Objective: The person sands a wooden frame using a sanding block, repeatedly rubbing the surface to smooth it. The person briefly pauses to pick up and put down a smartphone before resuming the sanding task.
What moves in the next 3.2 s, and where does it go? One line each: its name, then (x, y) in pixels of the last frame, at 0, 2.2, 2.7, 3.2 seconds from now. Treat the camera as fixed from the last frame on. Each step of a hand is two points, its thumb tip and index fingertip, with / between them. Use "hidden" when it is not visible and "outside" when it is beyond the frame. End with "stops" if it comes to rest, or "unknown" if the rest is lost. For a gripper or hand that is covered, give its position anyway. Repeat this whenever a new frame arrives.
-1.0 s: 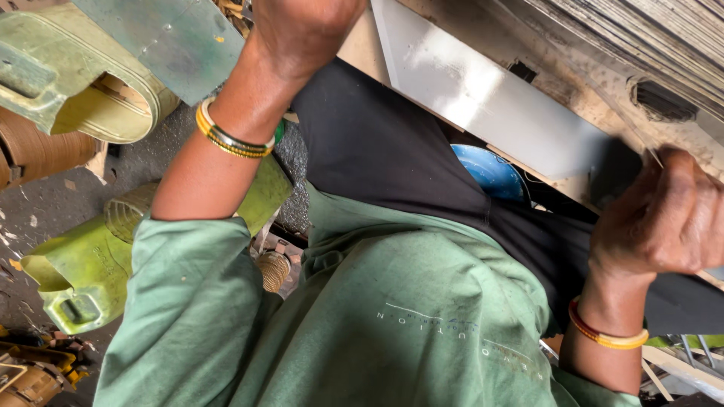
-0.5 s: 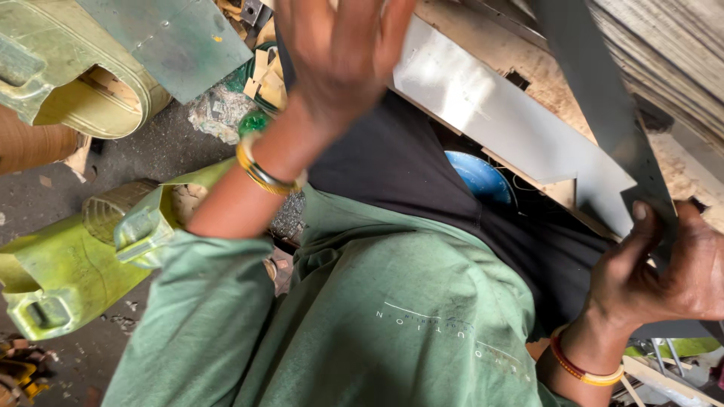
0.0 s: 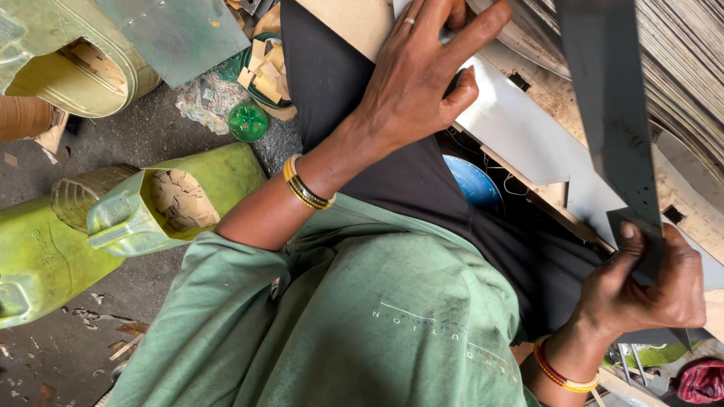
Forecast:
right hand: (635, 233)/(657, 233) (716, 172)/(714, 198) outside/(715, 214) (716, 208)/(717, 211)

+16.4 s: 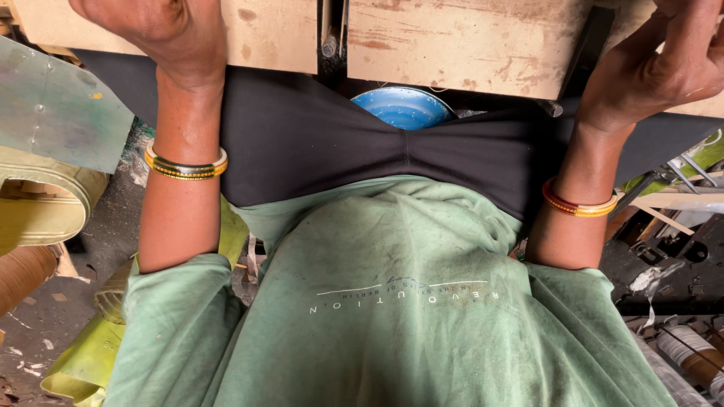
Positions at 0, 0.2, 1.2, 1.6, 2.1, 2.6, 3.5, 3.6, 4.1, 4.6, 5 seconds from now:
black smartphone: hidden hidden hidden outside outside outside outside outside (224, 72) outside outside
grey-green rectangular sheet: (59, 107) (59, 107) (59, 107) (59, 107) (59, 107) (59, 107) (59, 107) (59, 107) (32, 105) outside outside
right hand: (680, 4)/outside outside (643, 88)/(655, 96) (607, 167)/(607, 151) (628, 171)/(671, 162) unknown

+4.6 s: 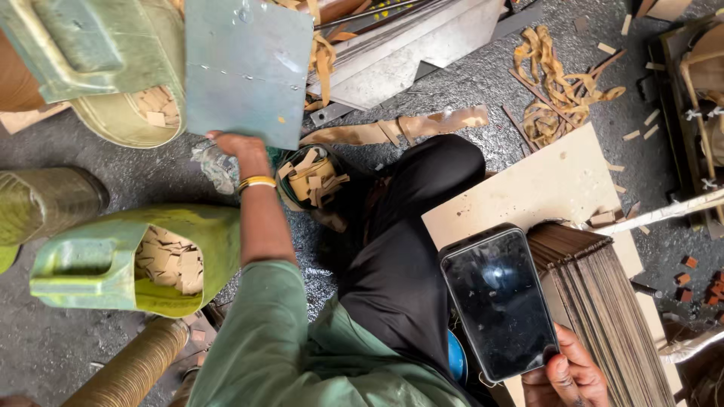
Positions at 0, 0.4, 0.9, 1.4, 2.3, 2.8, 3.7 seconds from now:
black smartphone: (498, 302) (520, 289) (515, 280) (513, 251) (393, 69) (343, 220) (335, 130)
grey-green rectangular sheet: (247, 70) (300, 49) (413, 34) (419, 28) (418, 46) stops
left hand: (187, 119)/(214, 99) (192, 31)/(219, 29) outside outside (389, 77)/(376, 45) (337, 220)/(334, 195) (326, 149)/(320, 118)
right hand: (557, 351)/(540, 316) (578, 345)/(565, 310) (573, 334)/(553, 298) (569, 310)/(550, 279) (466, 274)/(472, 242) (518, 341)/(524, 321) (538, 379)/(537, 361)

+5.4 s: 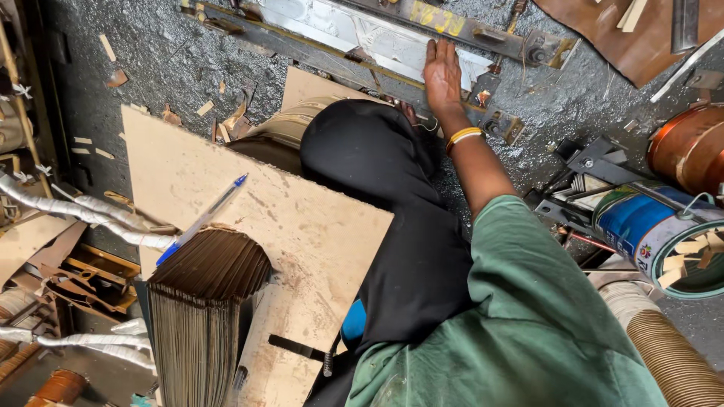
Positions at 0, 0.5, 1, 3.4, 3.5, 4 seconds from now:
bunch of silver metal strips: (368, 36) (365, 41) (356, 41) (463, 110) (489, 116) (449, 299)
right hand: (419, 40)/outside (409, 66)/(414, 26) (382, 36)/(391, 23) (420, 108)/(419, 62) (487, 131)/(498, 74) (468, 322)/(479, 300)

